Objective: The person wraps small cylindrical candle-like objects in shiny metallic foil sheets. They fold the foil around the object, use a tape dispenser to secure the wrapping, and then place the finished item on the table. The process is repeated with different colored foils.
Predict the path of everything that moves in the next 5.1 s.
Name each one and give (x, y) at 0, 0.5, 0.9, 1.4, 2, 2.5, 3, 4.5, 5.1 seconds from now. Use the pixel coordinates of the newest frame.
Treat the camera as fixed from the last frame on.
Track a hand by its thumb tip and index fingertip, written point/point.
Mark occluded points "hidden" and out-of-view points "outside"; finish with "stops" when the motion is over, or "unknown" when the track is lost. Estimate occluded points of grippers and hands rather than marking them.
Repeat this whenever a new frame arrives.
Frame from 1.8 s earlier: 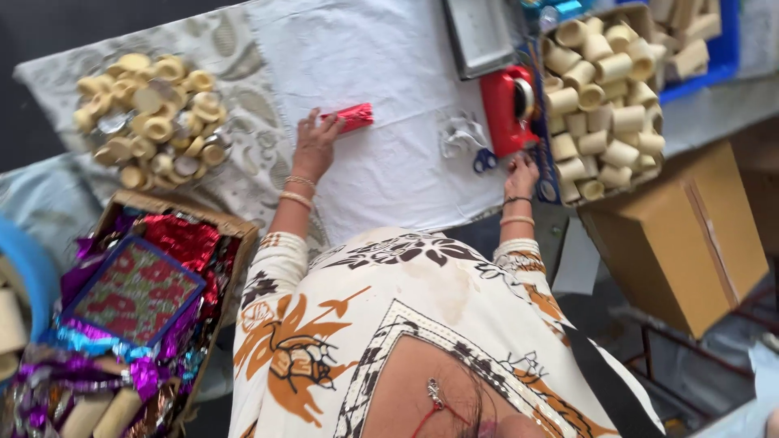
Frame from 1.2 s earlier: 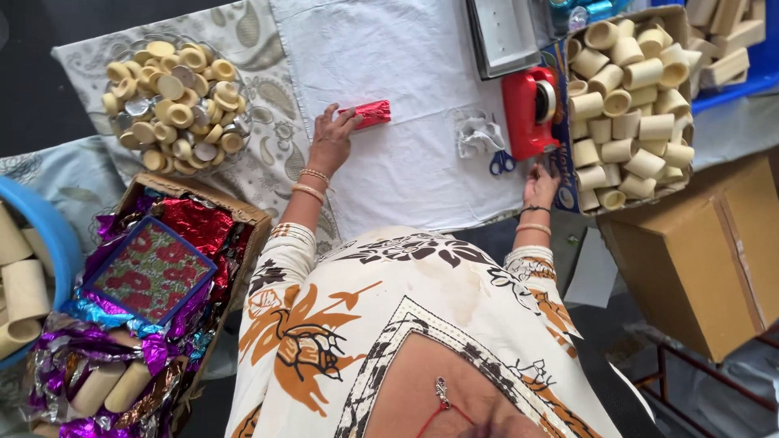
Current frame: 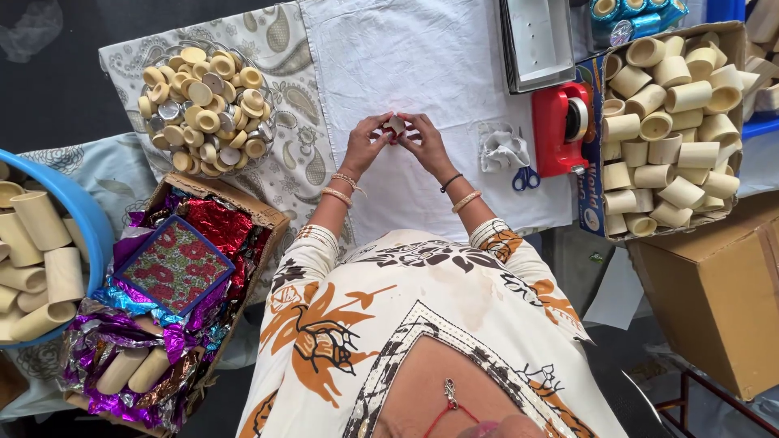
left hand: (388, 135)/(393, 112) (390, 130)/(390, 123) (394, 130)/(394, 121) (395, 131)/(393, 119) (393, 131)/(390, 120) (393, 133)/(394, 117) (393, 135)/(400, 122) (387, 154)/(394, 131) (392, 153)/(399, 134)
right hand: (398, 139)/(398, 113) (397, 131)/(393, 119) (400, 126)/(404, 119) (399, 129)/(400, 122) (397, 127)/(396, 121) (396, 131)/(399, 126) (402, 140)/(394, 127) (421, 133)/(425, 129) (595, 172)/(595, 168)

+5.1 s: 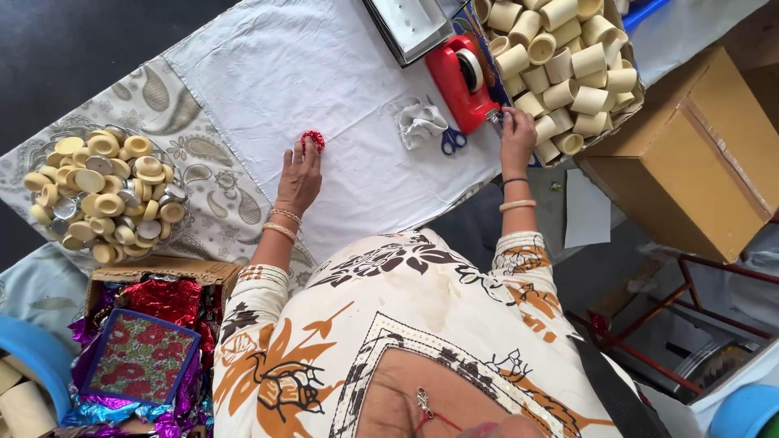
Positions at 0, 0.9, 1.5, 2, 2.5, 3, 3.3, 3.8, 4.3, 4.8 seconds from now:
red foil-wrapped cylinder: (313, 141) (310, 142) (311, 141) (310, 140) (310, 139) (305, 138) stops
left hand: (313, 165)/(312, 145) (312, 166)/(309, 142) (313, 165)/(310, 143) (311, 165)/(309, 144) (311, 163)/(311, 143) (305, 163)/(302, 140) (300, 163)/(299, 140) (303, 161)/(298, 137) (297, 160)/(300, 139) (297, 162)/(294, 129)
right hand: (507, 112)/(507, 108) (494, 116)/(498, 112) (496, 114)/(495, 116) (493, 111)/(498, 110) (480, 123)/(483, 122) (359, 132)/(358, 134) (306, 129)/(307, 131) (304, 132)/(307, 129) (302, 132)/(317, 127) (309, 129)/(314, 126)

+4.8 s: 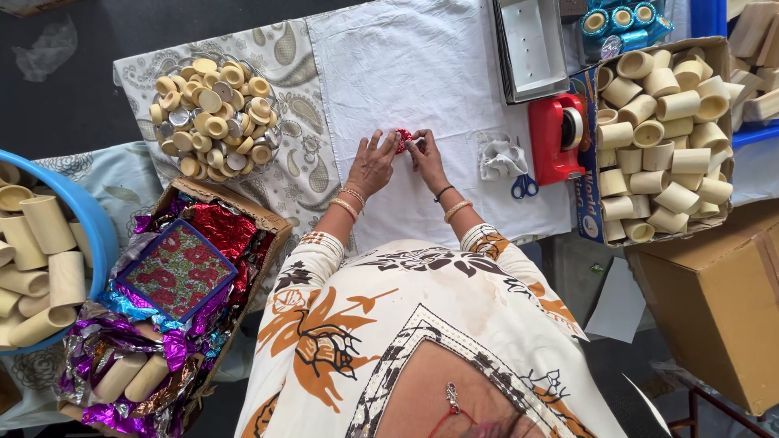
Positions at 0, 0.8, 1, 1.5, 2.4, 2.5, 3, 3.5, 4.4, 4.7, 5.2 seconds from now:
red foil-wrapped cylinder: (400, 140) (393, 140) (393, 149) (382, 153) (382, 160) (381, 160) (384, 162) (382, 166) (386, 162) stops
left hand: (386, 163)/(397, 135) (382, 141)/(382, 128) (385, 161)/(384, 142) (378, 163)/(378, 144) (376, 175)/(373, 171) (380, 179)/(381, 169) (379, 175)/(385, 168) (376, 163)/(373, 151) (384, 155)/(380, 155) (380, 157)/(380, 146) (385, 154)/(383, 153)
right hand: (408, 139)/(413, 138) (411, 153)/(414, 134) (389, 162)/(398, 128) (385, 163)/(383, 139) (386, 160)/(388, 144) (386, 162)/(389, 146) (393, 178)/(390, 170) (389, 175)/(388, 168) (385, 155)/(386, 150) stops

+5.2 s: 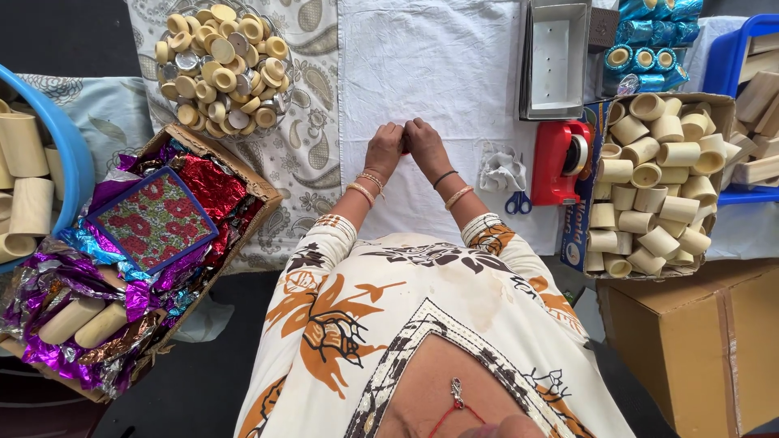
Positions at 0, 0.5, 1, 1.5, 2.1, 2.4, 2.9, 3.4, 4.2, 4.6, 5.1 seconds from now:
left hand: (403, 135)/(402, 134) (391, 160)/(397, 151) (396, 153)/(404, 147) (395, 156)/(396, 150) (395, 158)/(399, 142) (402, 156)/(403, 148) (401, 160)/(404, 147) (399, 137)/(396, 133) (393, 155)/(397, 148) stops
right hand: (407, 137)/(408, 134) (421, 141)/(419, 135) (409, 154)/(409, 145) (414, 160)/(411, 147) (408, 156)/(407, 148) (407, 156)/(408, 148) (410, 160)/(406, 148) (405, 135)/(406, 133) (409, 149)/(411, 145) (406, 153)/(406, 148) (405, 155)/(403, 146)

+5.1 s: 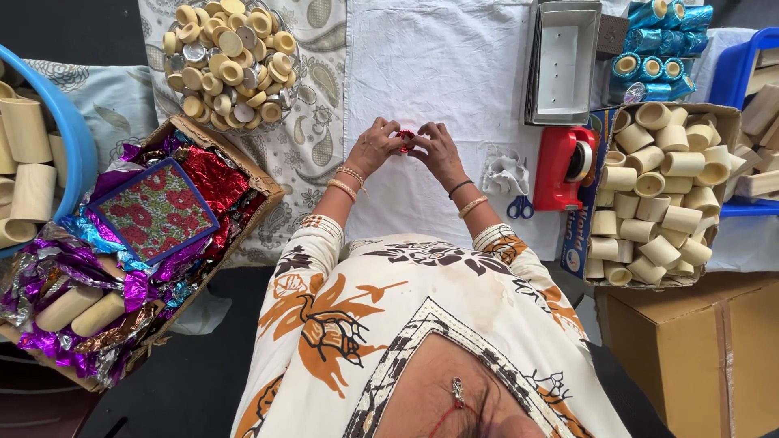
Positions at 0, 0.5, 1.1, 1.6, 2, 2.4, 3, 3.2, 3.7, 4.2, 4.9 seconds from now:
red foil-wrapped cylinder: (405, 141) (405, 142) (407, 141) (393, 147) (388, 152) (396, 155) (434, 150) stops
small round wooden cap: hidden hidden hidden hidden hidden hidden (316, 130) (396, 146) hidden hidden (416, 179)
crumpled white rag: (505, 174) (505, 174) (505, 174) (505, 174) (505, 174) (505, 174) (502, 173) (504, 169) (417, 164) (423, 146) (427, 185)
left hand: (401, 149)/(407, 141) (397, 155)/(404, 138) (400, 144)/(403, 143) (402, 148)/(401, 137) (285, 110)/(288, 99) (231, 83)/(241, 60) (323, 135)/(322, 117) (402, 156)/(399, 133) (407, 163)/(421, 137) (430, 168)/(441, 141) (420, 191)/(418, 161)
right hand: (410, 152)/(409, 143) (410, 160)/(409, 140) (405, 154)/(407, 145) (401, 151)/(404, 142) (399, 145)/(406, 138) (404, 149)/(406, 140) (504, 181)/(515, 167) (506, 176)/(510, 162) (418, 164)/(416, 152) (435, 129)/(423, 139) (429, 164)/(425, 178)

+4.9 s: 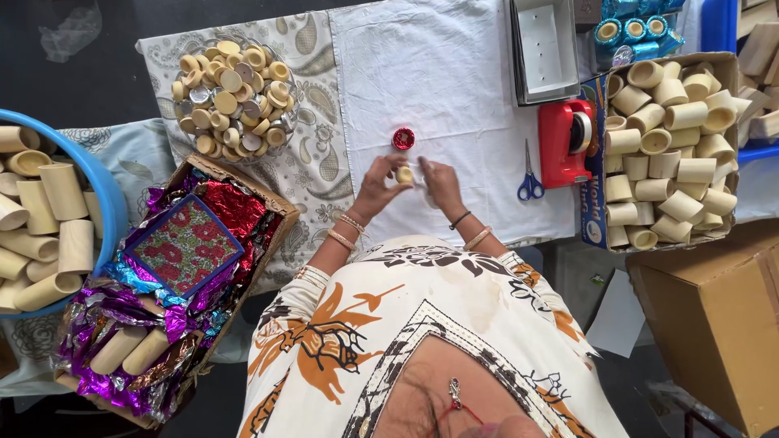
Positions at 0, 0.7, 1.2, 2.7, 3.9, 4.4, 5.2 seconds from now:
red foil-wrapped cylinder: (403, 139) (406, 141) (406, 142) (321, 72) (297, 75) stops
small round wooden cap: (404, 175) (407, 139) (406, 139) (319, 68) (294, 71) stops
crumpled white rag: (422, 180) (479, 163) (479, 163) (479, 169) (470, 170) (470, 170) (454, 181)
hollow wooden cylinder: hidden hidden hidden hidden (607, 116) (623, 156) (375, 180)
left hand: (412, 187)/(405, 157) (407, 158)/(408, 132) (401, 146)/(402, 139) (345, 82)/(311, 60) (345, 220)/(333, 199) (365, 197)/(366, 189) (386, 196)/(380, 173)
right hand: (421, 159)/(421, 174) (434, 153)/(430, 148) (410, 145)/(411, 140) (444, 167)/(446, 159) (582, 126)/(614, 116) (614, 153)/(647, 156) (455, 182)/(456, 173)

